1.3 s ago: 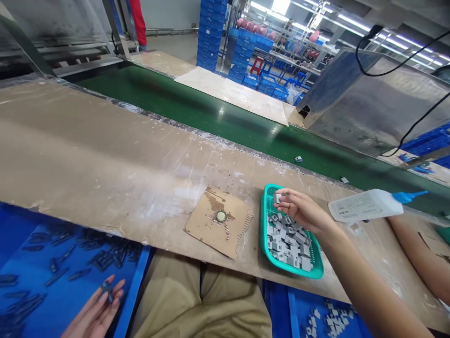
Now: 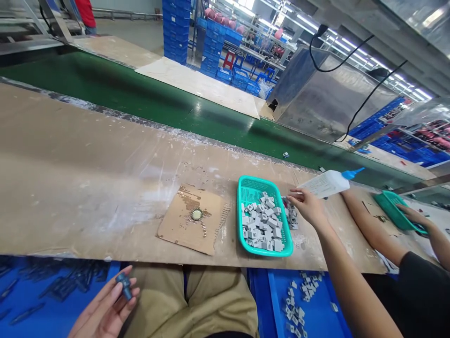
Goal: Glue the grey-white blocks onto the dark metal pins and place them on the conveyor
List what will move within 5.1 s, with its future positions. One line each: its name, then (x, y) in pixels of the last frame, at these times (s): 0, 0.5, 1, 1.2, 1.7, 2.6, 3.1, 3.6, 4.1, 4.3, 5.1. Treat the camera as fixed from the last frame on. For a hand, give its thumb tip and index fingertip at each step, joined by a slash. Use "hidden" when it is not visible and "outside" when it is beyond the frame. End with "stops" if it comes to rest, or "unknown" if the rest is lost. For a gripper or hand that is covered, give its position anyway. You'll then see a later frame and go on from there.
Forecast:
dark metal pin: (124, 285) (125, 294) (134, 294) (146, 292) (165, 286) (149, 284) (182, 268) (191, 266) (194, 263) (209, 260) (214, 261)
grey-white block: hidden (249, 208) (247, 205) (237, 206) (186, 235) (197, 237) (197, 223) (191, 220) (184, 225) (180, 252) (180, 268)
left hand: (128, 285)/(126, 269) (131, 298)/(123, 279) (139, 297)/(135, 279) (140, 292)/(143, 276) (134, 298)/(140, 281) (126, 289)/(133, 274) (152, 276)/(163, 260) (157, 274)/(167, 262) (163, 280)/(156, 278) (173, 291)/(170, 286) (170, 293)/(169, 289)
right hand: (288, 196)/(289, 192) (249, 210)/(248, 205) (248, 206)/(250, 202) (237, 206)/(234, 204) (219, 221)/(223, 220) (204, 233)/(198, 229) (200, 224)/(194, 219) (199, 220)/(196, 215) (191, 230)/(197, 215) (182, 262)/(201, 240) (187, 281)/(207, 260)

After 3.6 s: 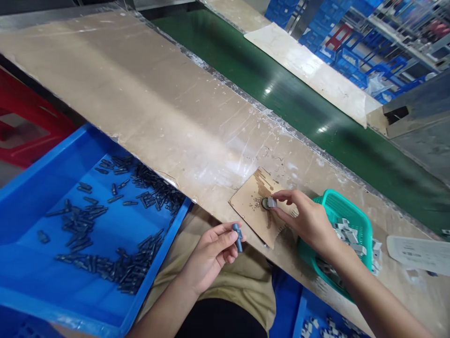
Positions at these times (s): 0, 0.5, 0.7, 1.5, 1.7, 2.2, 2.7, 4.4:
dark metal pin: (238, 238) (242, 237) (257, 244) (265, 248) (257, 234) (267, 250) (267, 247) (406, 185)
grey-white block: (271, 203) (280, 207) (285, 232) (283, 247) (299, 236) (286, 247) (280, 238) (409, 182)
left hand: (239, 233)/(240, 226) (241, 241)/(237, 236) (248, 255)/(253, 251) (257, 259)/(276, 260) (263, 238)/(257, 234) (270, 246)/(268, 246) (276, 241)/(268, 240) unknown
right hand: (277, 206)/(275, 200) (283, 215)/(295, 203) (285, 242)/(308, 234) (285, 262)/(321, 259) (295, 246)/(332, 248) (296, 258)/(331, 274) (287, 249)/(320, 261) (335, 217)/(334, 216)

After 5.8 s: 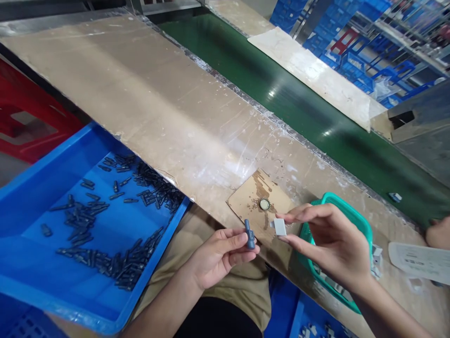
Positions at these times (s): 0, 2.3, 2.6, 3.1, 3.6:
dark metal pin: (250, 235) (392, 183) stops
grey-white block: (279, 227) (394, 180) stops
dark metal pin: hidden hidden (180, 232) (227, 231) (226, 237)
grey-white block: hidden (332, 218) (322, 216) (270, 204) (266, 205)
right hand: (285, 236)/(298, 221) (340, 223)/(330, 218) (334, 214)/(315, 209) (273, 208)/(268, 198) (270, 208)/(266, 196)

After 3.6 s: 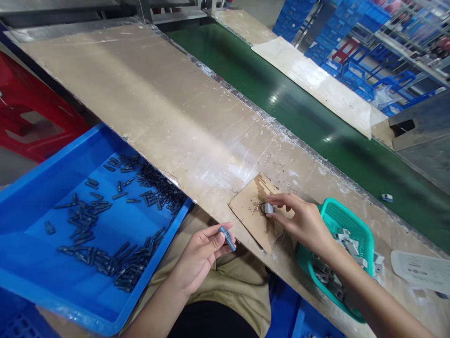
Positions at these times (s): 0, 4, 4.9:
dark metal pin: (228, 238) (409, 207) (409, 207)
grey-white block: (268, 208) (412, 204) (412, 204)
grey-white block: hidden (362, 218) (274, 204)
right hand: (272, 212)/(268, 200) (333, 220)/(332, 208) (281, 210)/(276, 190)

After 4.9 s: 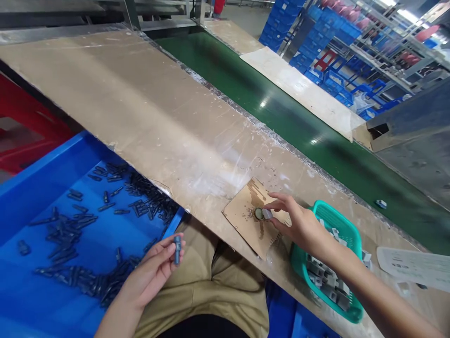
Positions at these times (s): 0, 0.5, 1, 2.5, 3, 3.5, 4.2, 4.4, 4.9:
dark metal pin: (177, 250) (214, 250) (249, 250) (353, 169) (376, 187) stops
grey-white block: (266, 214) (261, 213) (269, 247) (349, 166) (379, 185) stops
dark metal pin: hidden hidden hidden hidden hidden (153, 250) (219, 251) (221, 252) (241, 249)
grey-white block: hidden hidden hidden hidden hidden hidden (264, 215) (262, 215) (276, 241)
left hand: (180, 247)/(179, 235) (213, 247)/(213, 238) (251, 247)/(248, 237) unknown
right hand: (275, 216)/(268, 196) (270, 218)/(265, 200) (281, 260)/(300, 240) (349, 163)/(363, 162) (332, 225)/(322, 220) (336, 228)/(318, 221) (268, 219)/(265, 203) (264, 217)/(263, 200) (279, 250)/(292, 229)

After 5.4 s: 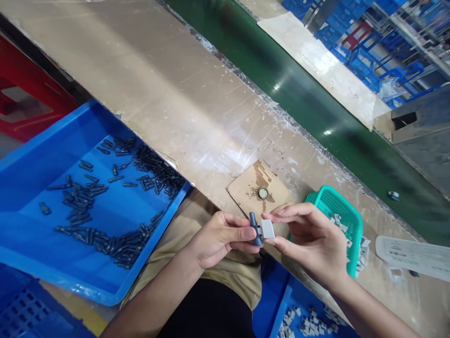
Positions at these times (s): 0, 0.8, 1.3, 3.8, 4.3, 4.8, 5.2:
dark metal pin: (255, 229) (264, 237) (270, 244) (405, 190) stops
grey-white block: (267, 229) (310, 215) hidden (410, 193) stops
grey-white block: hidden hidden hidden hidden (325, 212) (336, 203) (277, 194)
left hand: (259, 231)/(256, 232) (260, 235)/(264, 237) (259, 249)/(278, 240) unknown
right hand: (268, 240)/(278, 217) (297, 237)/(318, 221) (289, 245)/(312, 212) (340, 209)/(329, 203) (327, 213)/(316, 208) (341, 204)/(335, 199) (281, 198)/(278, 191)

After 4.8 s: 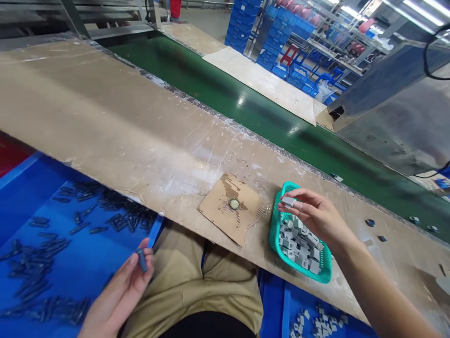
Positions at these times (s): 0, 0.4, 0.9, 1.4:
dark metal pin: hidden (192, 254) (198, 251) (205, 240)
grey-white block: (288, 201) (242, 205) (232, 205) (242, 201)
right hand: (291, 202)/(288, 197) (246, 208)/(242, 202) (238, 206)/(234, 205) (243, 206)/(244, 199)

